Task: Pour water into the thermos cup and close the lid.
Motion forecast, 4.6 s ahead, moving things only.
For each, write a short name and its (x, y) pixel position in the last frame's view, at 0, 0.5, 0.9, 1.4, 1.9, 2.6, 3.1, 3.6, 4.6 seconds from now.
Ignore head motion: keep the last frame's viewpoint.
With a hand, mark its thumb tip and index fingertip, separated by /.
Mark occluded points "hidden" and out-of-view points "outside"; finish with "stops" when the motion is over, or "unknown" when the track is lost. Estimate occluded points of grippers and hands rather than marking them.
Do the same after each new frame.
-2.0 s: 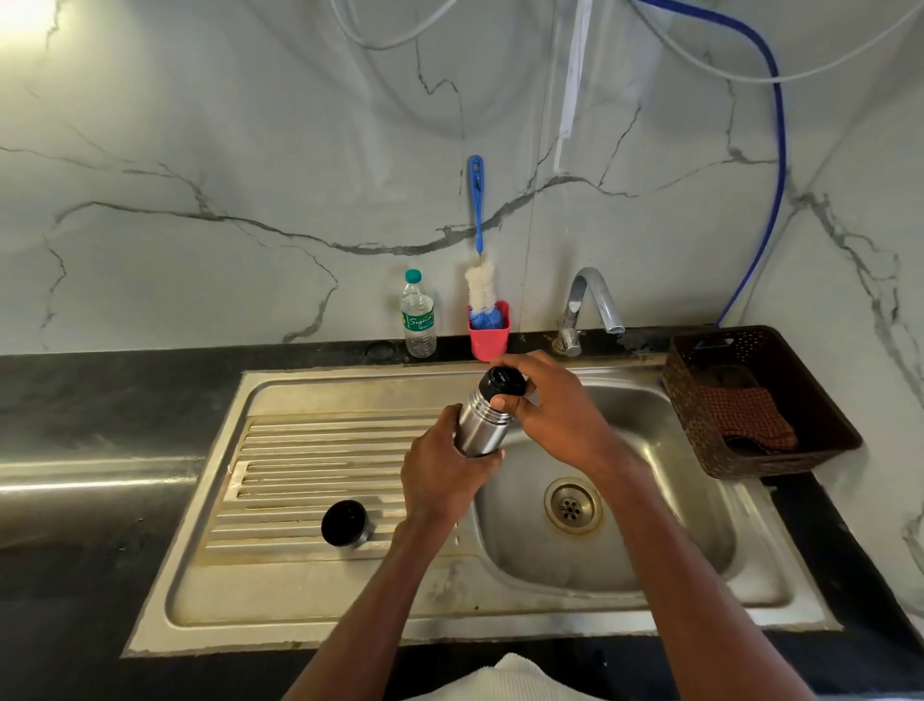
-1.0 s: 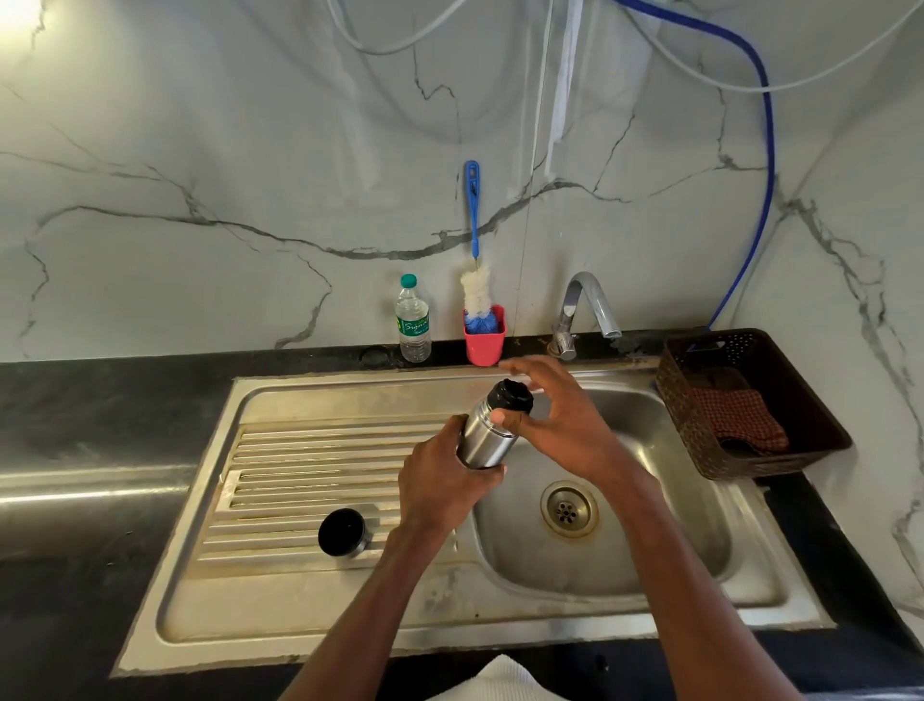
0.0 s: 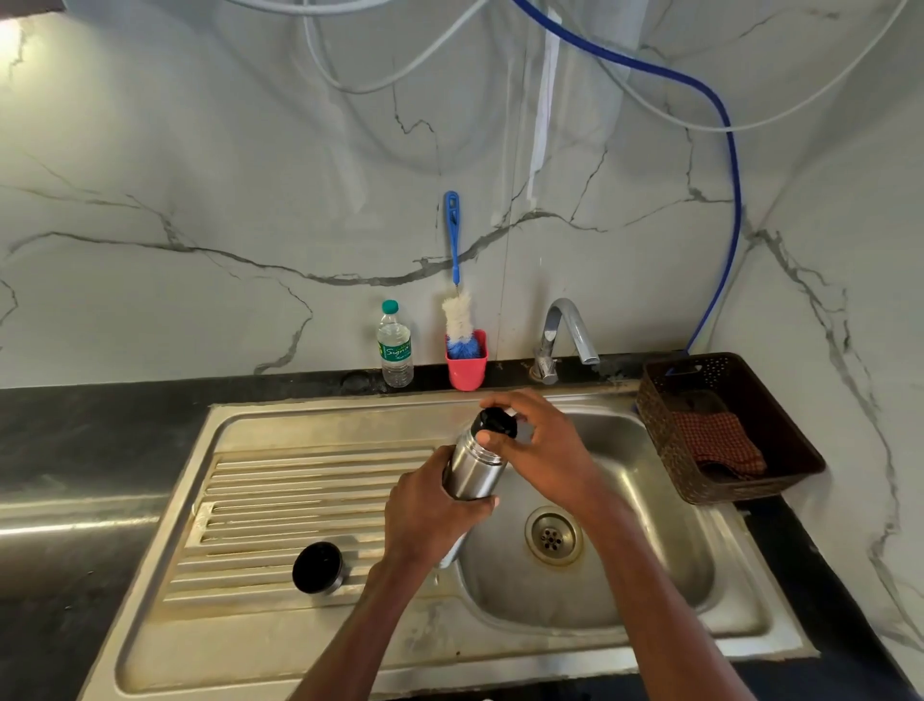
stainless steel thermos body: (466, 486) (464, 486) (468, 481) (473, 489) (443, 486) (228, 513) (281, 501) (388, 481) (431, 476)
black thermos stopper: (494, 425) (490, 430) (508, 423) (518, 439) (389, 439) (236, 440) (298, 436) (405, 421) (454, 419)
steel cup lid with black interior: (319, 568) (319, 568) (319, 568) (319, 568) (319, 568) (319, 568) (370, 514) (526, 444) (537, 409)
left hand: (497, 499)/(465, 465) (496, 497)/(464, 464) (501, 505)/(479, 457) (500, 519)/(487, 463) (467, 509)/(441, 454) (271, 511)/(223, 492) (319, 511)/(280, 483) (420, 499)/(387, 468) (461, 495)/(427, 460)
right hand: (482, 435)/(482, 400) (487, 447)/(470, 404) (481, 427)/(497, 407) (491, 434)/(504, 425) (461, 393)/(486, 418) (295, 614)/(306, 529) (345, 547)/(363, 495) (511, 426)/(524, 421) (504, 418)/(547, 397)

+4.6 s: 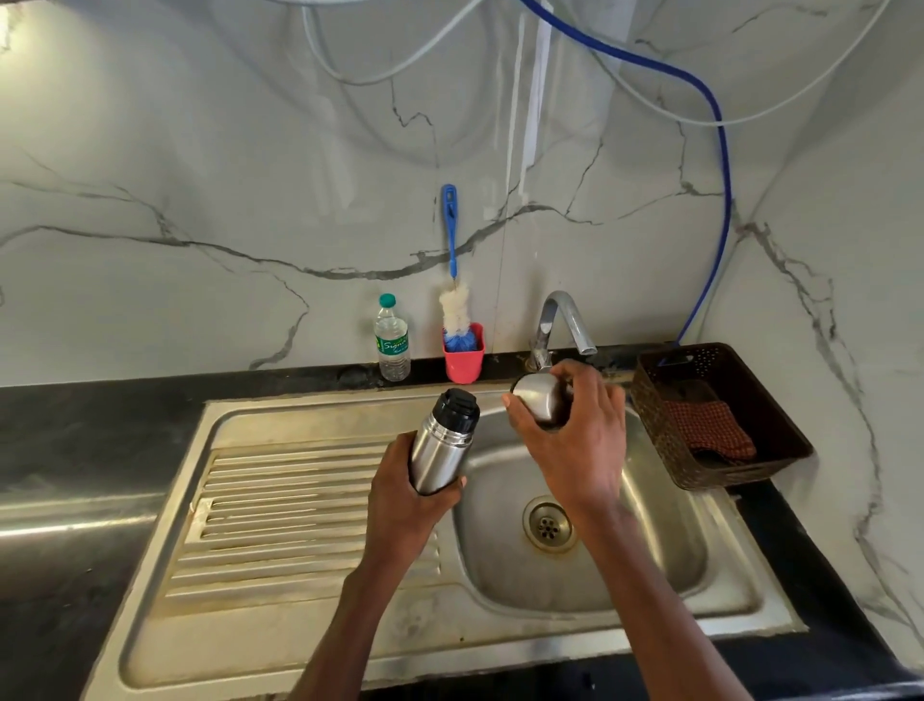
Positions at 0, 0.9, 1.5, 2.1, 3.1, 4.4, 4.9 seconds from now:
stainless steel thermos body: (435, 465) (434, 500) (425, 506) (440, 487) (443, 480) (443, 470) (443, 470)
black thermos stopper: (456, 409) (479, 451) hidden hidden hidden hidden hidden
steel cup lid with black interior: (539, 397) (507, 435) (471, 462) (487, 436) (488, 437) (485, 426) (485, 424)
left hand: (465, 484)/(430, 450) (460, 530)/(434, 471) (450, 536)/(428, 479) (467, 515)/(444, 460) (471, 508)/(448, 451) (470, 497)/(449, 441) (471, 497)/(450, 437)
right hand: (507, 407)/(549, 386) (504, 461)/(511, 405) (465, 470)/(467, 422) (504, 451)/(484, 406) (475, 429)/(476, 418) (470, 423)/(472, 398) (470, 416)/(470, 398)

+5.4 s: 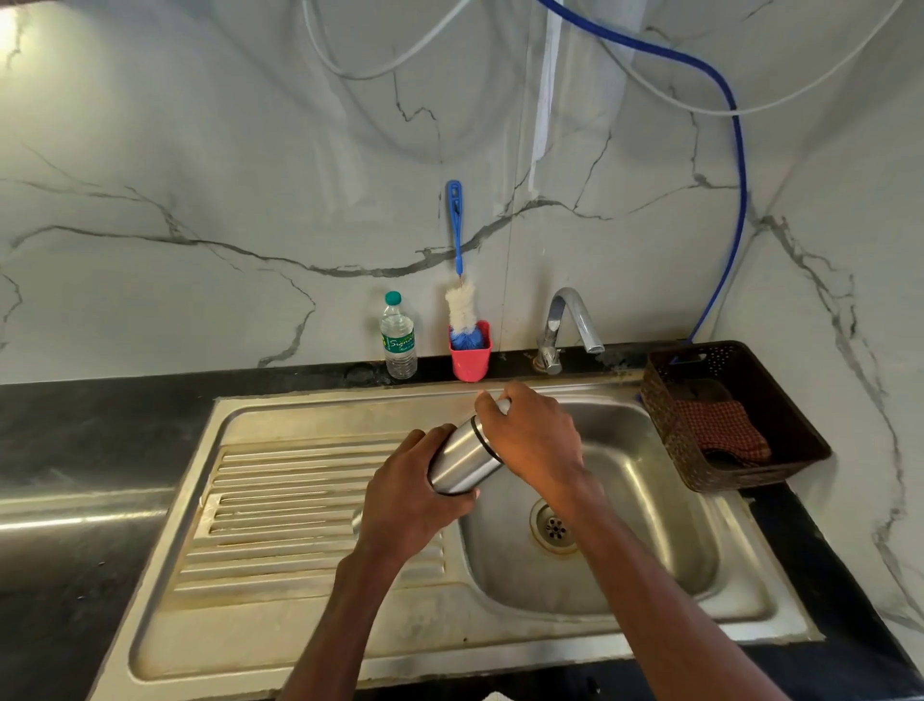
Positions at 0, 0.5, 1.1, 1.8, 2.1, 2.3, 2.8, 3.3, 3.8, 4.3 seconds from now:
stainless steel thermos body: (453, 468) (463, 440) (461, 464) (454, 459) (458, 447) (440, 444) (410, 466) (353, 468) (292, 474) (282, 479)
steel cup lid with black interior: (495, 425) (506, 402) (521, 400) (507, 387) (505, 373) (482, 377) (382, 403) (367, 401) (295, 414) (287, 428)
left hand: (480, 495)/(460, 432) (488, 474)/(473, 414) (502, 474)/(499, 411) (496, 470)/(497, 412) (496, 460)/(490, 403) (481, 463)/(467, 400) (446, 462)/(423, 440) (300, 515)/(284, 494) (267, 560)/(253, 522) (260, 555)/(248, 517)
right hand: (482, 390)/(497, 405) (486, 372)/(487, 380) (494, 375)/(499, 379) (480, 363)/(486, 375) (486, 337)/(499, 365) (467, 352)/(461, 359) (392, 515)/(409, 445) (326, 492)/(359, 435) (260, 486)/(307, 441) (256, 498)/(300, 454)

